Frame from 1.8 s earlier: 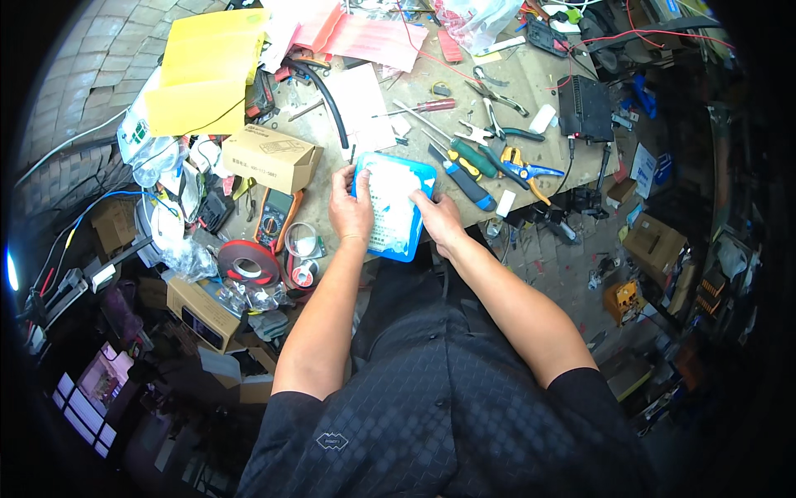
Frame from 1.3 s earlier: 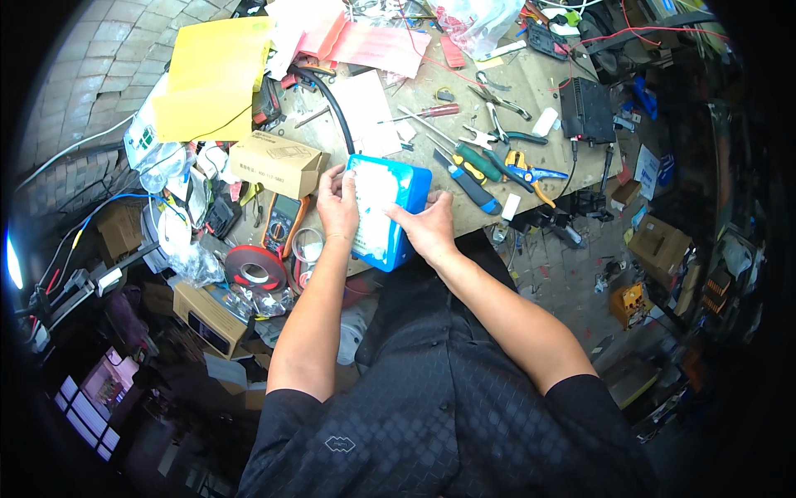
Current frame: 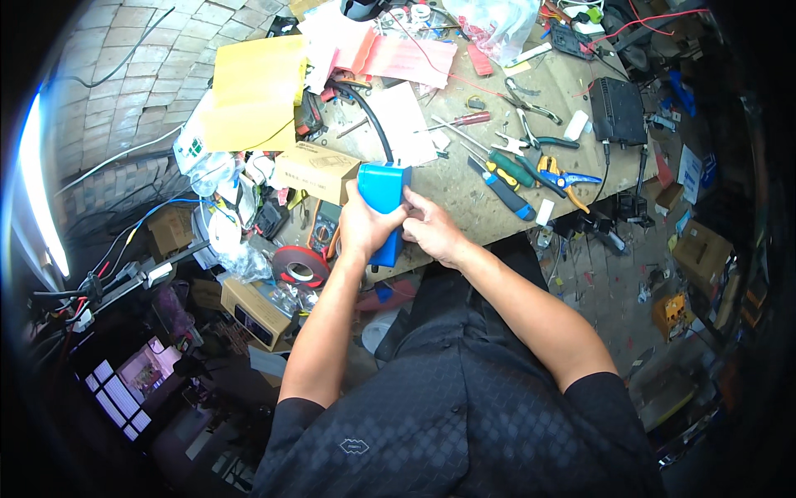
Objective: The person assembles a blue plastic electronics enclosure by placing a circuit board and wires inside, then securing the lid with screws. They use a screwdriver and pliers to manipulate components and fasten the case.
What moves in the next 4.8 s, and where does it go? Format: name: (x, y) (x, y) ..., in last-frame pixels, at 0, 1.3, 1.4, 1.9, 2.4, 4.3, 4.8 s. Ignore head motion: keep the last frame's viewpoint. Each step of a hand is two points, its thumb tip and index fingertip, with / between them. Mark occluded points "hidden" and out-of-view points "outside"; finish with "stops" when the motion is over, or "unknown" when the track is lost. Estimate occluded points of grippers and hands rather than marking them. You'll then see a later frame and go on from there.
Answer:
blue plastic enclosure: (382, 209) (426, 235) (426, 235) (421, 232) (424, 232) (442, 229) (445, 225)
left hand: (406, 207)/(361, 184) (404, 219)/(409, 221) (403, 218)/(409, 223) (398, 219)/(402, 226) (402, 216)/(405, 220) (422, 199)/(399, 208) (424, 200)/(407, 207)
right hand: (404, 223)/(401, 192) (429, 229)/(453, 203) (429, 228)/(454, 201) (431, 225)/(449, 203) (431, 225)/(449, 210) (391, 205)/(404, 198) (497, 197)/(503, 193)

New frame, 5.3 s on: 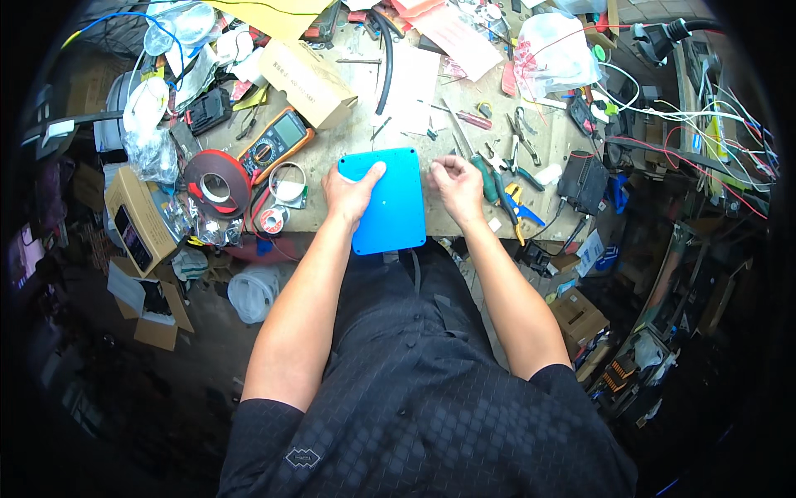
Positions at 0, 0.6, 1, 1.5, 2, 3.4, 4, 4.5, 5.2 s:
yellow-collared screwdriver: (468, 170) (468, 170) (469, 169) (466, 177) (446, 162) (425, 154) (417, 148) stops
blue and black utility knife: (460, 189) (460, 189) (460, 189) (460, 189) (460, 189) (460, 189) (460, 189) (446, 197) (455, 201)
left hand: (382, 167)/(367, 166) (382, 167)/(364, 166) (383, 168)/(363, 166) (383, 168)/(358, 164) (385, 167)/(352, 162) (392, 167)/(347, 163) (389, 165)/(346, 161) (373, 166)/(358, 165) (373, 164)/(363, 162)
right hand: (431, 166)/(430, 168) (413, 155)/(419, 152) (468, 177)/(474, 170) (463, 182)/(473, 178) (456, 174)/(456, 163) (427, 160)/(433, 146) (440, 113)/(429, 97) (449, 214)/(466, 202) (452, 159)/(447, 137)

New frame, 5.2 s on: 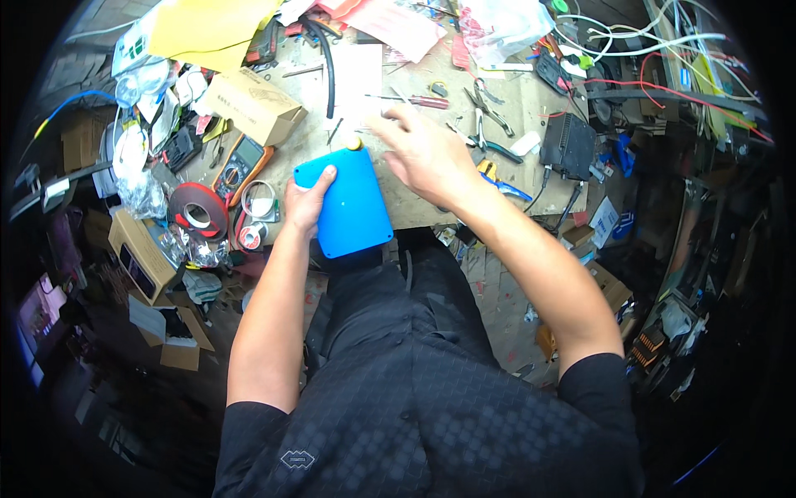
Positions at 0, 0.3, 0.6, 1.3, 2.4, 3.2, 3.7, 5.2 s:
blue plastic enclosure: (343, 202) (350, 201) (358, 199) (363, 197) (363, 196) (363, 197) (365, 193) (375, 197)
yellow-collared screwdriver: (353, 144) (353, 144) (357, 148) (362, 138) (370, 139) (354, 141) (343, 144) hidden
left hand: (333, 168)/(328, 167) (338, 169)/(323, 172) (345, 169)/(319, 172) (352, 167)/(315, 169) (353, 167)/(316, 170) (351, 168)/(315, 171) (355, 167)/(317, 169) (347, 166)/(325, 167)
right hand: (394, 148)/(382, 126) (357, 155)/(368, 142) (352, 157)/(374, 145) (364, 151)/(383, 134) (370, 155)/(386, 134) (372, 147)/(376, 140) (349, 152)/(351, 135) (302, 178)/(301, 164)

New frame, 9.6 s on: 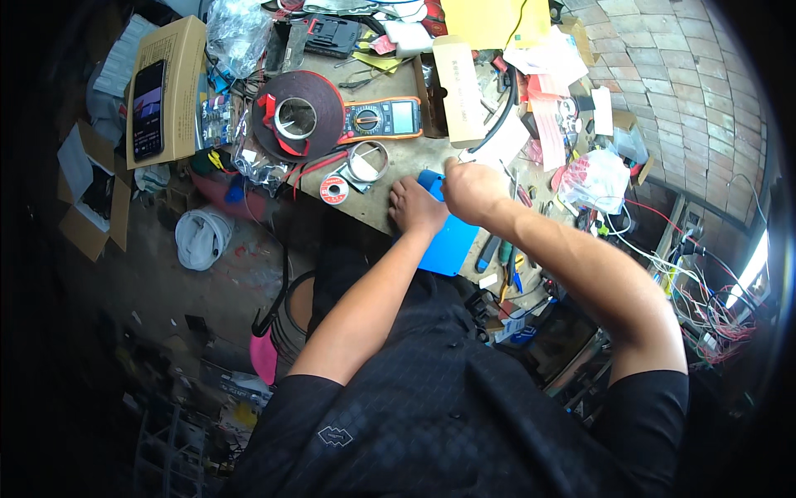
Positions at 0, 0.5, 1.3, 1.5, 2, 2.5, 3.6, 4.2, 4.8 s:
yellow-collared screwdriver: hidden hidden hidden hidden (538, 139) (497, 83) (462, 279) (486, 241) (484, 168)
left hand: (450, 195)/(414, 181) (456, 199)/(415, 180) (446, 195)/(417, 182) (445, 197)/(417, 184) (459, 205)/(412, 184) (453, 210)/(407, 186) (402, 244)/(364, 222) (396, 251)/(367, 230) (377, 261)/(360, 245)
right hand: (449, 189)/(456, 183) (453, 191)/(459, 182) (453, 188)/(457, 180) (450, 187)/(455, 178) (528, 144)/(530, 133) (492, 85)/(495, 78) (447, 272)/(445, 277) (476, 233)/(477, 232) (476, 171)/(479, 170)

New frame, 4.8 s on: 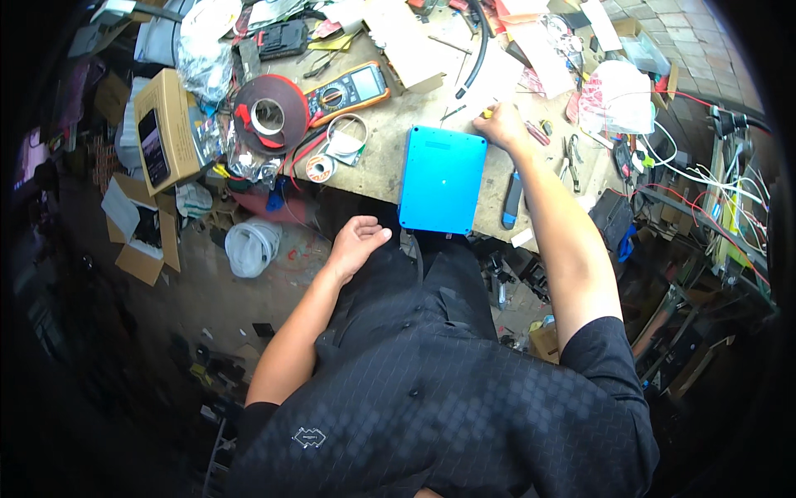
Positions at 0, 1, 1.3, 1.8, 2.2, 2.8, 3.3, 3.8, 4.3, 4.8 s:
yellow-collared screwdriver: (486, 115) (479, 214) (507, 248) hidden hidden hidden (465, 237) (470, 241) (470, 236) (472, 234)
left hand: (389, 232)/(376, 221) (398, 231)/(377, 212) (431, 226)/(422, 183) (448, 228)/(456, 166) stops
right hand: (477, 119)/(483, 118) (467, 223)/(471, 211) (505, 256)/(509, 239) (469, 249)/(471, 245) (473, 237)/(481, 235) (470, 232)/(482, 230) (464, 234)/(487, 236) (462, 242)/(483, 234) (463, 250)/(483, 244) (465, 242)/(489, 247)

